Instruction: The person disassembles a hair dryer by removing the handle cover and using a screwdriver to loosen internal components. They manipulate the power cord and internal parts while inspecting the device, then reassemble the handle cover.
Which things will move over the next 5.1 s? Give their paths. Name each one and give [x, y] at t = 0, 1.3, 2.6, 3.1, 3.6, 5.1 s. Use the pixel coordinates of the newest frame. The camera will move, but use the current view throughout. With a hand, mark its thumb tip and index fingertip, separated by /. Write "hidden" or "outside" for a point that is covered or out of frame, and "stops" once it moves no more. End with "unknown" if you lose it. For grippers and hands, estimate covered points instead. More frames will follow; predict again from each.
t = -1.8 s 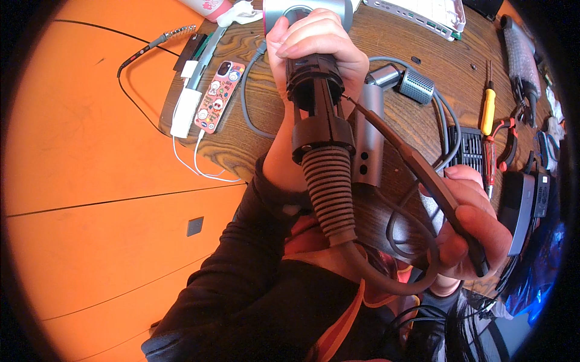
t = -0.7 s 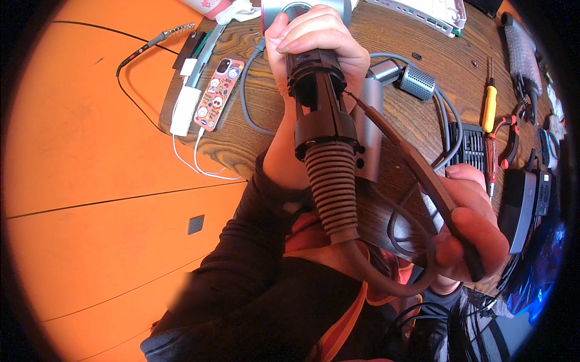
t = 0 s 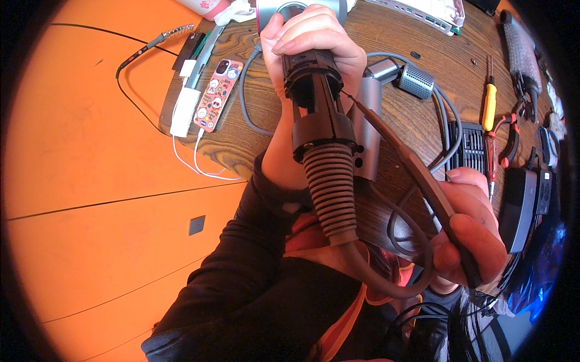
grey and pink hair dryer: [312, 74] [313, 74] [316, 68] [321, 69] [374, 71] [375, 71]
grey precision screwdriver: [421, 176] [447, 168] [442, 179] [469, 171] [513, 145] [503, 137]
left hand: [279, 11]/[289, 14] [274, 10]/[287, 23] [273, 13]/[294, 29] [283, 9]/[300, 17] [357, 36]/[451, 34] [352, 30]/[446, 29]
right hand: [435, 269]/[468, 217] [451, 270]/[484, 215] [466, 273]/[479, 218] [484, 289]/[501, 237] [524, 229]/[532, 188] [517, 212]/[524, 177]

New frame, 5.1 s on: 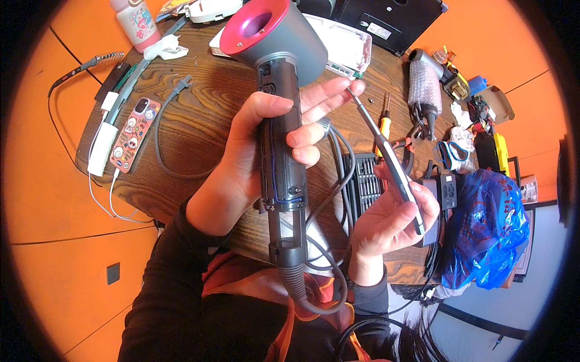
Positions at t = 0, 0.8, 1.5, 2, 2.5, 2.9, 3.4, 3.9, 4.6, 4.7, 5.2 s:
grey and pink hair dryer: [281, 122] [281, 123] [226, 121] [222, 120] [222, 118] [224, 119] [223, 119] [223, 120] [267, 110] [273, 115] [277, 119]
grey precision screwdriver: [391, 159] [385, 162] [342, 210] [328, 218] [326, 215] [326, 216] [326, 216] [325, 217] [389, 176] [385, 174] [380, 177]
left hand: [269, 90]/[346, 83] [275, 92]/[340, 85] [208, 57]/[208, 62] [209, 67]/[212, 69] [215, 53]/[214, 53] [220, 55]/[219, 57] [216, 56]/[215, 58] [217, 53]/[216, 56] [249, 80]/[322, 58] [261, 92]/[344, 78] [267, 95]/[346, 82]
right hand: [413, 210]/[416, 184] [398, 204]/[408, 185] [391, 290]/[390, 241] [360, 282]/[375, 241] [356, 280]/[370, 240] [353, 280]/[370, 240] [354, 280]/[369, 242] [346, 282]/[370, 245] [387, 249]/[415, 219] [383, 243]/[406, 211] [382, 240]/[398, 205]

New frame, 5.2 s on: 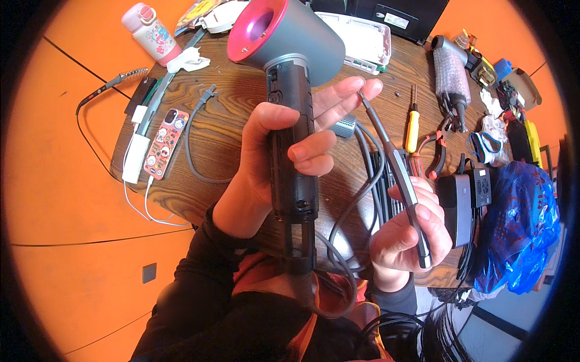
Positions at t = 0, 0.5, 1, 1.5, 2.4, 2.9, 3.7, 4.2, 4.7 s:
grey and pink hair dryer: [292, 122] [293, 124] [257, 138] [248, 133] [245, 136] [243, 137] [242, 139] [308, 132] [308, 130]
grey precision screwdriver: [401, 176] [406, 173] [390, 213] [358, 237] [343, 241] [341, 241] [355, 240] [429, 168] [428, 158]
left hand: [278, 100]/[359, 78] [287, 103]/[358, 82] [234, 76]/[242, 73] [219, 61]/[215, 69] [221, 65]/[221, 69] unknown
right hand: [403, 242]/[421, 204] [410, 231]/[425, 197] [424, 304]/[436, 251] [369, 308]/[399, 267] [361, 315]/[382, 270] [363, 317]/[381, 269] [382, 313]/[400, 263] [458, 218]/[455, 184] [457, 208]/[453, 178]

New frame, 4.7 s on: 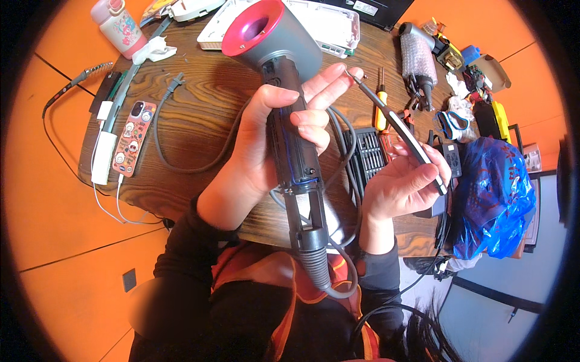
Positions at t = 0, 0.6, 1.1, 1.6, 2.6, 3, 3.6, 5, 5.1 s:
grey precision screwdriver: [403, 132] [401, 135] [374, 138] [378, 136] [342, 139] [335, 141] [342, 135] [377, 138] [377, 137]
left hand: [282, 90]/[341, 68] [284, 87]/[342, 72] [283, 83]/[335, 69] [283, 86]/[336, 70] [268, 79]/[326, 61] [270, 78]/[326, 63] [279, 79]/[327, 68] [286, 89]/[336, 76] [286, 90]/[336, 77]
right hand: [435, 176]/[428, 150] [429, 178]/[427, 152] [372, 172]/[394, 149] [373, 170]/[394, 147] [317, 175]/[333, 159] [313, 177]/[325, 162] [322, 160]/[336, 144] [381, 161]/[392, 147] [381, 162]/[395, 147]

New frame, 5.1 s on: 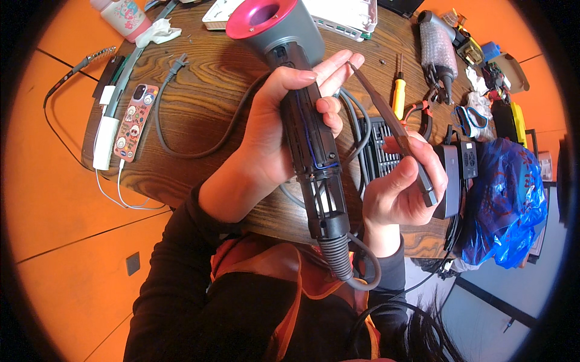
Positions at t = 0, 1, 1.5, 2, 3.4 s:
grey and pink hair dryer: [299, 98] [306, 102] [292, 98] [265, 95] outside
grey precision screwdriver: [396, 129] [410, 128] [445, 179] [399, 208] [500, 267]
left hand: [294, 69]/[351, 58] [308, 76]/[352, 65] [284, 51]/[295, 57] [236, 37]/[242, 52] unknown
right hand: [399, 157]/[415, 141] [418, 151]/[434, 138] [485, 251]/[482, 206] [432, 293]/[439, 244] outside/[499, 343]

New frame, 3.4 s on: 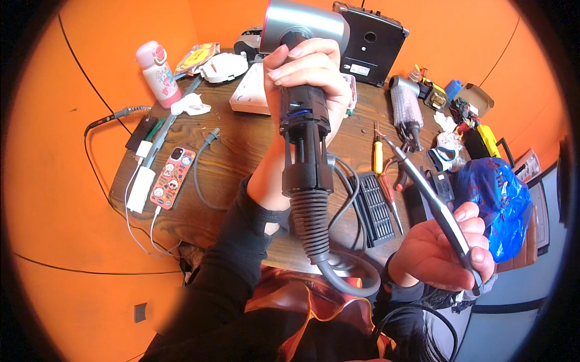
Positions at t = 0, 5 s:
grey precision screwdriver: [440, 210] [361, 183]
right hand: [466, 300]/[477, 254] [366, 275]/[380, 241]

